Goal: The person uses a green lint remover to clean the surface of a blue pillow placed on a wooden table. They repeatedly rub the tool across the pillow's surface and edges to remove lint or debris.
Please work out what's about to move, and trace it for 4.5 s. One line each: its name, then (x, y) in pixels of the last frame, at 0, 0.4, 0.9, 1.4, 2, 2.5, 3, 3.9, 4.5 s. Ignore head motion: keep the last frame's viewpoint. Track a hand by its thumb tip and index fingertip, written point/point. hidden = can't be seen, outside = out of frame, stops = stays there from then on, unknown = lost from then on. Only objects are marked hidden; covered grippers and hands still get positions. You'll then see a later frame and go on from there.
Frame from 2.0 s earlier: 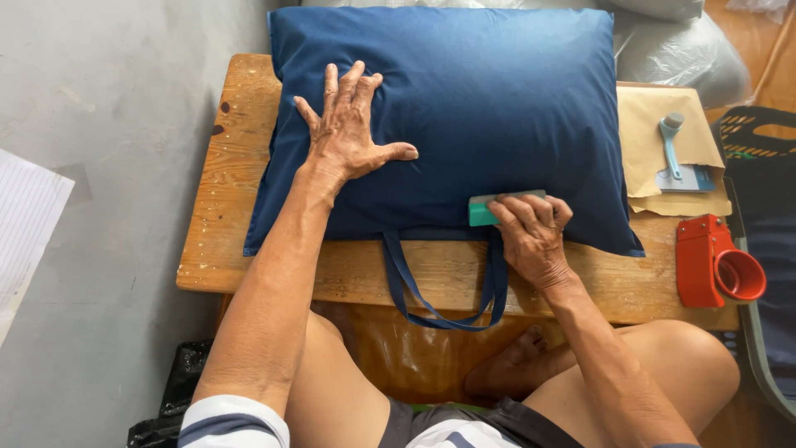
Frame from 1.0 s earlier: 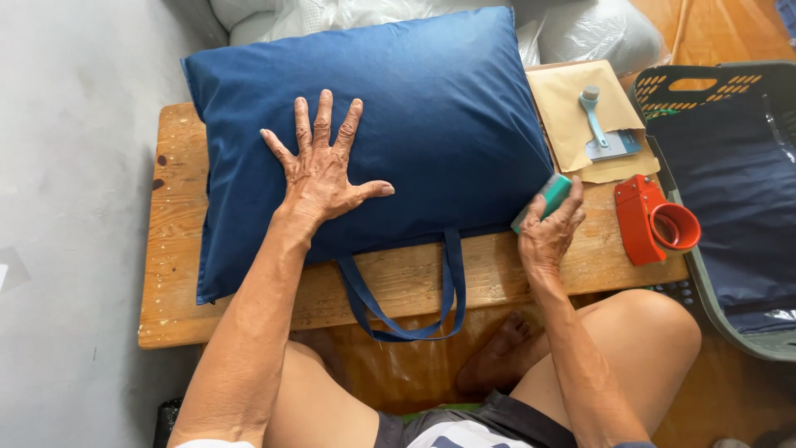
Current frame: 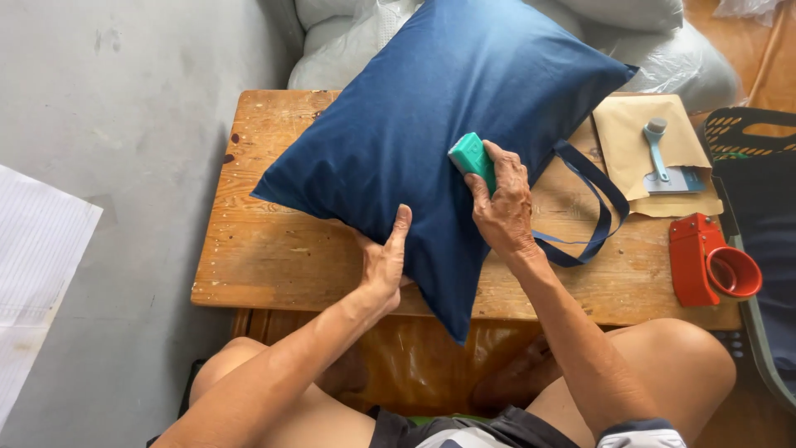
blue pillow with straps: (442, 131) (437, 119) (448, 109) (445, 130) (441, 129) (439, 140) stops
green lint remover brush: (475, 163) (482, 138) (486, 206) (501, 272) (426, 206) (453, 278) (478, 244) (463, 269) (483, 259)
left hand: (403, 197)/(356, 219) (438, 210)/(415, 236) (443, 188)/(434, 230) (410, 224)/(407, 236) (392, 230)/(399, 241) (395, 239)/(394, 238) (399, 239)/(393, 233) (395, 253)/(391, 251) (422, 250)/(417, 249)
right hand: (467, 175)/(484, 140) (478, 150)/(487, 114) (478, 222)/(483, 187) (502, 285)/(495, 260) (420, 220)/(424, 191) (449, 291)/(448, 263) (464, 256)/(486, 222) (470, 276)/(452, 264) (481, 270)/(477, 249)

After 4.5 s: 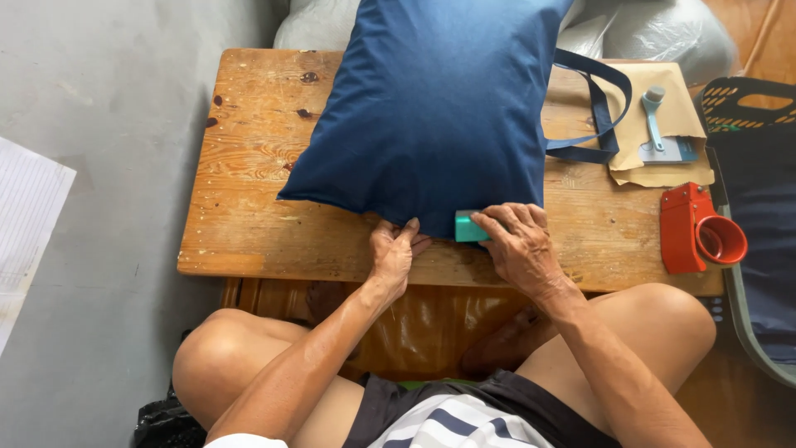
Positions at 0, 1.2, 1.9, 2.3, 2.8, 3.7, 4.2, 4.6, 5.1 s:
blue pillow with straps: (438, 102) (436, 106) (436, 113) (437, 110) (430, 107) (445, 92) (455, 95) (452, 111) (450, 107)
green lint remover brush: (479, 227) (539, 223) (490, 217) (480, 253) (438, 175) (450, 226) (482, 175) (428, 203) (424, 229)
left hand: (417, 218)/(411, 218) (415, 222)/(410, 220) (414, 223)/(410, 223) (413, 222)/(409, 226) (410, 224)/(410, 230) (418, 198)/(418, 202) (407, 207)/(411, 216) (398, 220)/(410, 233) (395, 222)/(406, 231)
right hand: (476, 238)/(473, 216) (521, 232)/(538, 202) (484, 232)/(495, 205) (483, 270)/(483, 243) (436, 190)/(444, 160) (449, 240)/(449, 216) (481, 192)/(491, 154) (426, 214)/(429, 194) (424, 245)/(422, 215)

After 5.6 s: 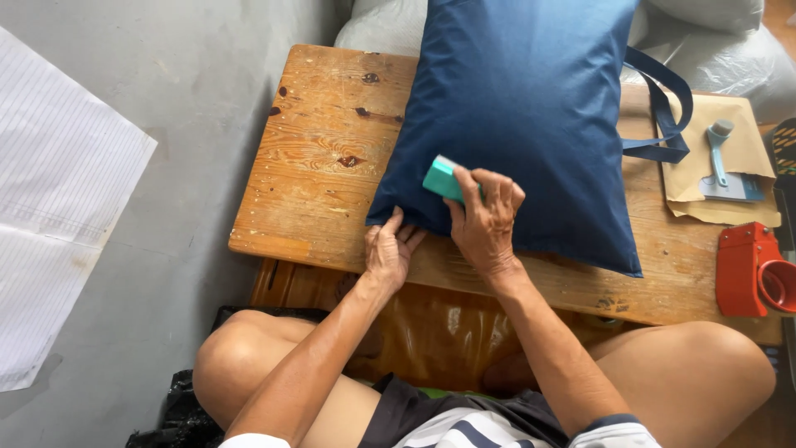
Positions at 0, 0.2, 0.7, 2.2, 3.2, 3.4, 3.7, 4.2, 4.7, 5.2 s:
green lint remover brush: (450, 182) (439, 218) (466, 253) (392, 225) (392, 268) (467, 169) (427, 233) (413, 234) (589, 237) (656, 149)
left hand: (402, 206)/(406, 206) (405, 213)/(408, 213) (428, 230)/(429, 235) (385, 234)/(392, 231) (340, 213)/(391, 220) (398, 213)/(397, 216) (396, 216)/(394, 224) (421, 247)/(418, 242) (397, 213)/(395, 218) (536, 274)/(526, 268)
right hand: (444, 197)/(457, 169) (435, 232)/(442, 208) (469, 271)/(461, 236) (396, 240)/(392, 213) (394, 286)/(389, 249) (460, 187)/(485, 145) (426, 248)/(425, 223) (411, 248)/(421, 220) (582, 233)/(612, 237) (642, 153)/(673, 134)

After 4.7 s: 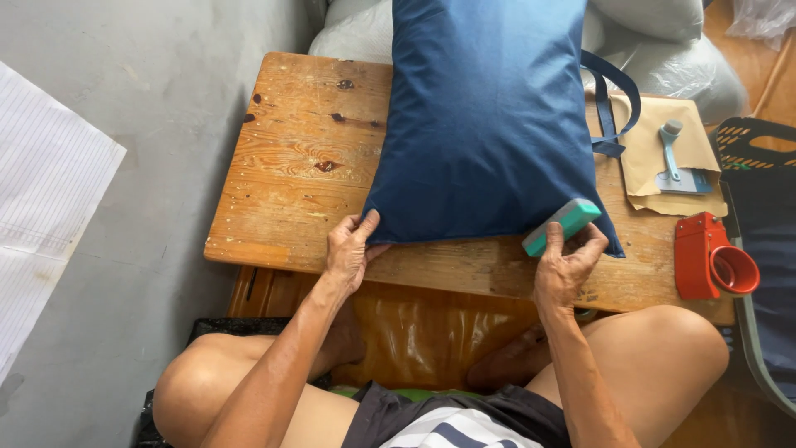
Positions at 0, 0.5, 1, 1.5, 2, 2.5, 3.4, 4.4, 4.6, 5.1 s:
blue pillow with straps: (488, 109) (475, 102) (476, 97) (473, 90) (464, 91) (464, 83) (457, 81) (465, 87) (465, 89) (467, 94)
green lint remover brush: (561, 227) (617, 141) (571, 150) (561, 113) (479, 176) (458, 173) (505, 146) (567, 149) (575, 193) (585, 236)
left hand: (377, 211)/(375, 217) (513, 263)/(504, 259) (478, 184)/(470, 194) (419, 138)/(414, 165) (412, 150)/(412, 160) (410, 151)/(411, 165) (471, 158)/(465, 177) (462, 173)/(460, 173) (463, 173)/(461, 173) (539, 214)/(513, 207)
right hand: (554, 223)/(582, 225) (605, 146)/(631, 128) (567, 150)/(585, 132) (552, 132)/(585, 86) (487, 182)/(471, 167) (472, 180)/(456, 164) (512, 164)/(503, 127) (549, 155)/(600, 115) (560, 199)/(598, 171) (570, 240)/(598, 218)

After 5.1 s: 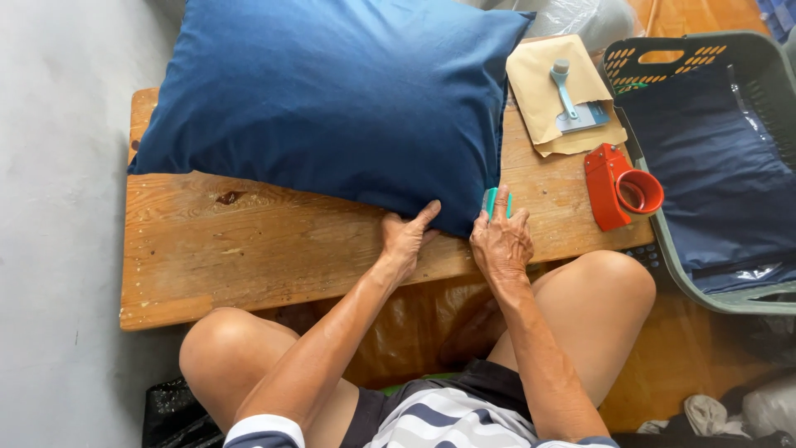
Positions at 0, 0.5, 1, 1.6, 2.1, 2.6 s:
green lint remover brush: (496, 207) (488, 190) (456, 194) (443, 175) (410, 232) (480, 168)
left hand: (441, 200)/(421, 196) (443, 197)/(431, 202) (433, 193)/(441, 193) (385, 174)/(392, 179) (385, 180)/(390, 190) (398, 182)/(406, 193)
right hand: (484, 214)/(504, 186) (485, 192)/(509, 162) (454, 208)/(458, 178) (443, 191)/(454, 153) (409, 246)/(412, 211) (476, 180)/(493, 144)

